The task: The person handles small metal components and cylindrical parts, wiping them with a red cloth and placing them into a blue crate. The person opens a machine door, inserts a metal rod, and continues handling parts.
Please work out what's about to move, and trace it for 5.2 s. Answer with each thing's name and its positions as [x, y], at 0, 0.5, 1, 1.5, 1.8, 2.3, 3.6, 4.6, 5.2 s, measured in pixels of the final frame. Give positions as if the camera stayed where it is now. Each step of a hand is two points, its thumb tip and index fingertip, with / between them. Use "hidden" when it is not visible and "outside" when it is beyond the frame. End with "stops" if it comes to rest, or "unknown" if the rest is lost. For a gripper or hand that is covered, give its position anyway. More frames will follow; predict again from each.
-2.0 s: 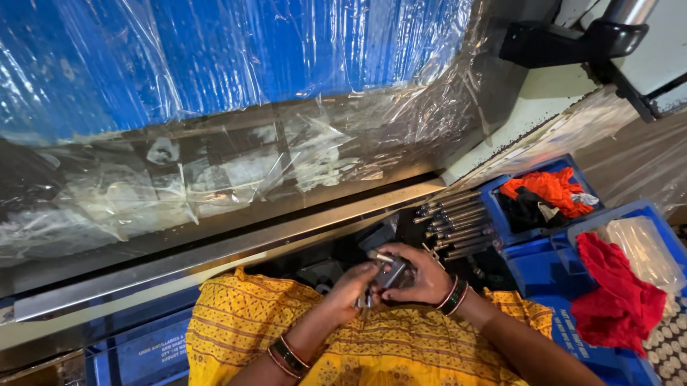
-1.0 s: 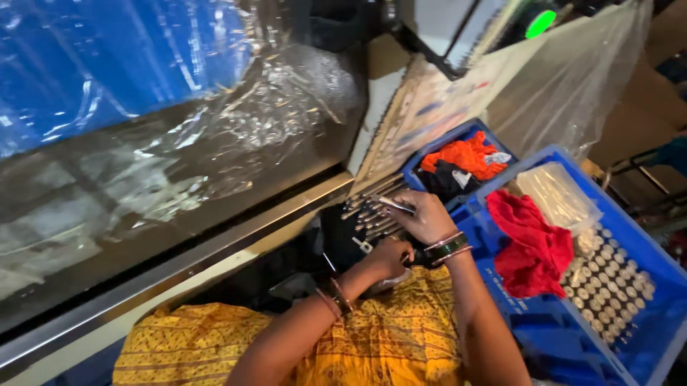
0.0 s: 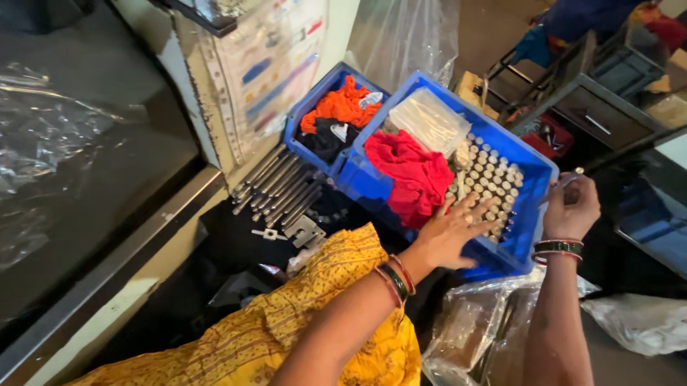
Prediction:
short metal cylindrical part: [571, 177] [529, 199] hidden hidden hidden hidden hidden hidden hidden
metal rod: hidden hidden hidden hidden hidden hidden [236, 279] [295, 211] hidden
left hand: [484, 267]/[506, 220] [473, 263]/[488, 225] [477, 259]/[485, 225] [332, 222]/[336, 190] [254, 271]/[256, 242] [252, 282]/[252, 254] [252, 283]/[216, 289] [224, 268]/[228, 283] [217, 267]/[223, 283]
right hand: [555, 181]/[562, 179] [528, 191]/[537, 188] [517, 202]/[524, 190] [421, 158]/[422, 155] [292, 222]/[290, 218] [306, 233]/[302, 218] [251, 271]/[248, 267] [305, 212]/[300, 207] [303, 213]/[293, 212]

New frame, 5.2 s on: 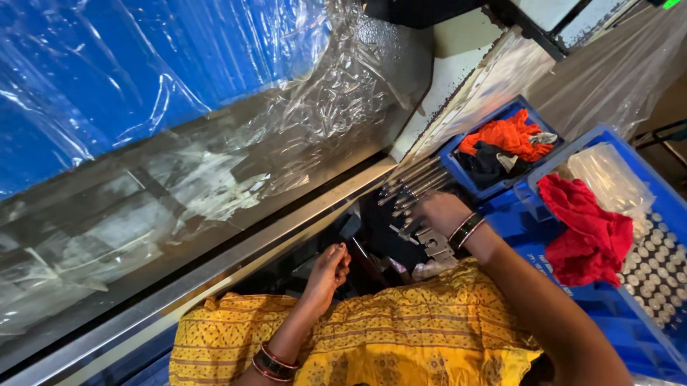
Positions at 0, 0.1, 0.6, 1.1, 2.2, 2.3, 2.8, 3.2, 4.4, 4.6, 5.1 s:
red cloth: [587, 234] [587, 234] [587, 234] [587, 234] [562, 172] [461, 194] [343, 257] [491, 146] [518, 160] [389, 201] [353, 258]
left hand: [341, 243]/[341, 259] [341, 243]/[341, 259] [332, 240]/[345, 246] [333, 239]/[369, 243] [333, 238]/[368, 237] [331, 238]/[367, 236] [345, 262]/[367, 251] [358, 257]/[372, 249] [275, 237]/[340, 214] [287, 231]/[346, 214] [331, 271]/[366, 261]
right hand: [423, 222]/[414, 218] [432, 222]/[427, 218] [413, 225]/[408, 219] [372, 260]/[362, 253] [589, 190]/[600, 197] [478, 218]/[497, 207] [355, 254]/[354, 237] [516, 151]/[529, 142] [528, 162]/[545, 156] [410, 236]/[404, 212] [354, 249]/[360, 250]

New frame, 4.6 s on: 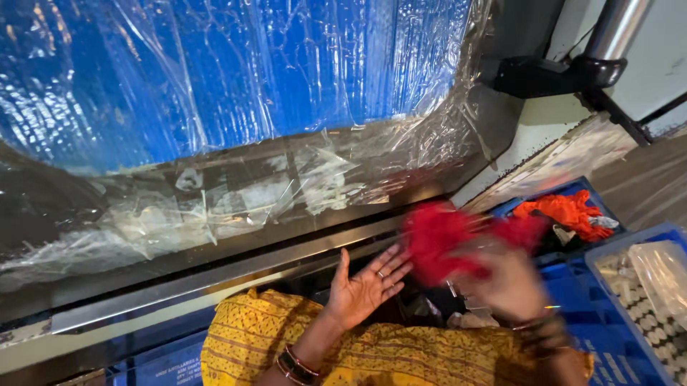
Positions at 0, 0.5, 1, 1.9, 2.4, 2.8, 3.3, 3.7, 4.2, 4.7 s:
red cloth: [449, 241] [396, 291] [373, 290] [396, 281] [378, 299] [356, 294] [369, 285] [363, 286] [373, 290] [372, 300]
left hand: [343, 247]/[398, 246] [368, 298]/[402, 299] [393, 320]/[400, 300] [397, 327]/[395, 288] [384, 307]/[381, 287] [342, 295]/[341, 278] [355, 294]/[368, 290] [353, 288]/[373, 292] [370, 303]/[373, 277] [375, 287]/[381, 272]
right hand: [457, 282]/[454, 258] [396, 281]/[401, 285] [361, 339]/[354, 305] [431, 275]/[404, 260] [380, 311]/[359, 314] [389, 328]/[357, 326] [359, 355]/[372, 328] [360, 354]/[359, 323] [374, 341]/[363, 302] [370, 347]/[368, 332]

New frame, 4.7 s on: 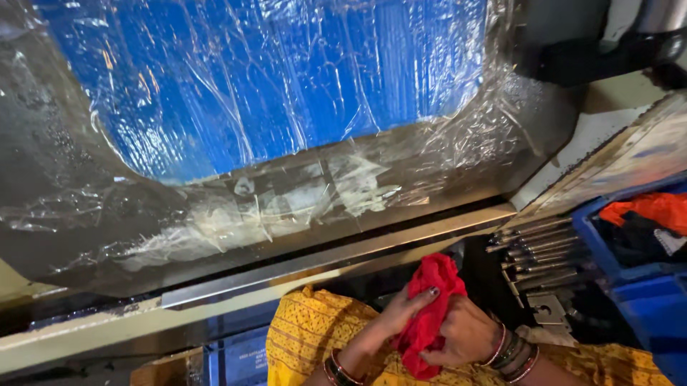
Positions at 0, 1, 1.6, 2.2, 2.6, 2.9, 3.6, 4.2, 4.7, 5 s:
red cloth: [429, 306] [412, 288] [416, 286] [414, 294] [418, 287] [439, 315] [433, 308] [424, 295] [393, 275] [383, 281]
left hand: [432, 292]/[440, 278] [397, 274]/[423, 275] [422, 310]/[425, 269] [422, 307]/[432, 287] [399, 271]/[414, 267] [439, 318]/[444, 308] [431, 299]/[443, 294] [413, 282]/[426, 278] [373, 267]/[374, 247] [360, 269]/[365, 252]
right hand: [425, 354]/[424, 337] [424, 348]/[426, 325] [426, 346]/[428, 326] [426, 350]/[428, 335] [423, 354]/[423, 340] [426, 375]/[419, 360] [421, 374]/[414, 353] [431, 368]/[417, 338] [447, 341]/[440, 313] [457, 306]/[453, 283]

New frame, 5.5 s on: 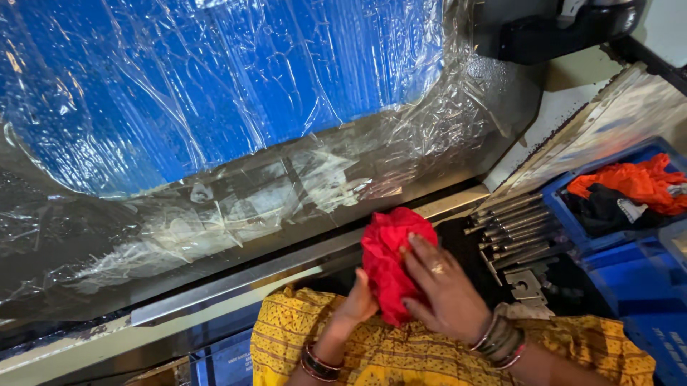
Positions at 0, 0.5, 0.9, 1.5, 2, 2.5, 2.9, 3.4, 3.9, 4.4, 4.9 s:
left hand: [357, 266]/[391, 251] [400, 266]/[395, 251] [389, 261]/[390, 246] [385, 260]/[400, 255] [381, 264]/[393, 250] [391, 283]/[396, 247] [384, 284]/[389, 257] [393, 283]/[394, 250] [382, 289]/[391, 259] [385, 294]/[393, 258] [387, 268]/[394, 255]
right hand: [405, 299]/[406, 244] [395, 324]/[396, 284] [391, 330]/[392, 288] [395, 333]/[385, 288] [396, 327]/[384, 284] [395, 322]/[387, 287] [396, 324]/[387, 289] [395, 324]/[386, 290] [397, 326]/[386, 289] [397, 325]/[388, 292] [396, 324]/[384, 285]

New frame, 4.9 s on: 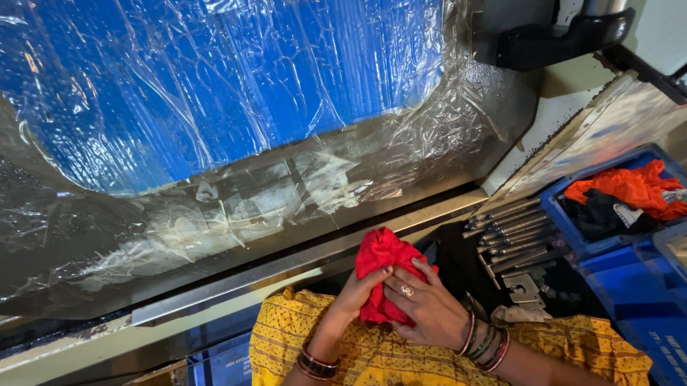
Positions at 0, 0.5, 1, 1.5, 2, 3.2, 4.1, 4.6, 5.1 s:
red cloth: [388, 268] [385, 268] [387, 267] [399, 282] [558, 191] outside stops
sliding machine door with blue window: [242, 129] [242, 129] [242, 129] [242, 129] [242, 129] [242, 129] [161, 33] [167, 34] [239, 38]
left hand: [386, 270]/[393, 257] [388, 275]/[390, 254] [376, 268]/[390, 263] [371, 263]/[406, 255] [389, 279]/[423, 263] [488, 22]/outside outside outside outside/[498, 21]
right hand: [395, 325]/[384, 287] [392, 327]/[383, 291] [393, 323]/[379, 290] [410, 291]/[396, 259] [574, 213]/[583, 181] [488, 111]/[538, 52] [565, 93]/[683, 20] [584, 94]/[634, 37] outside

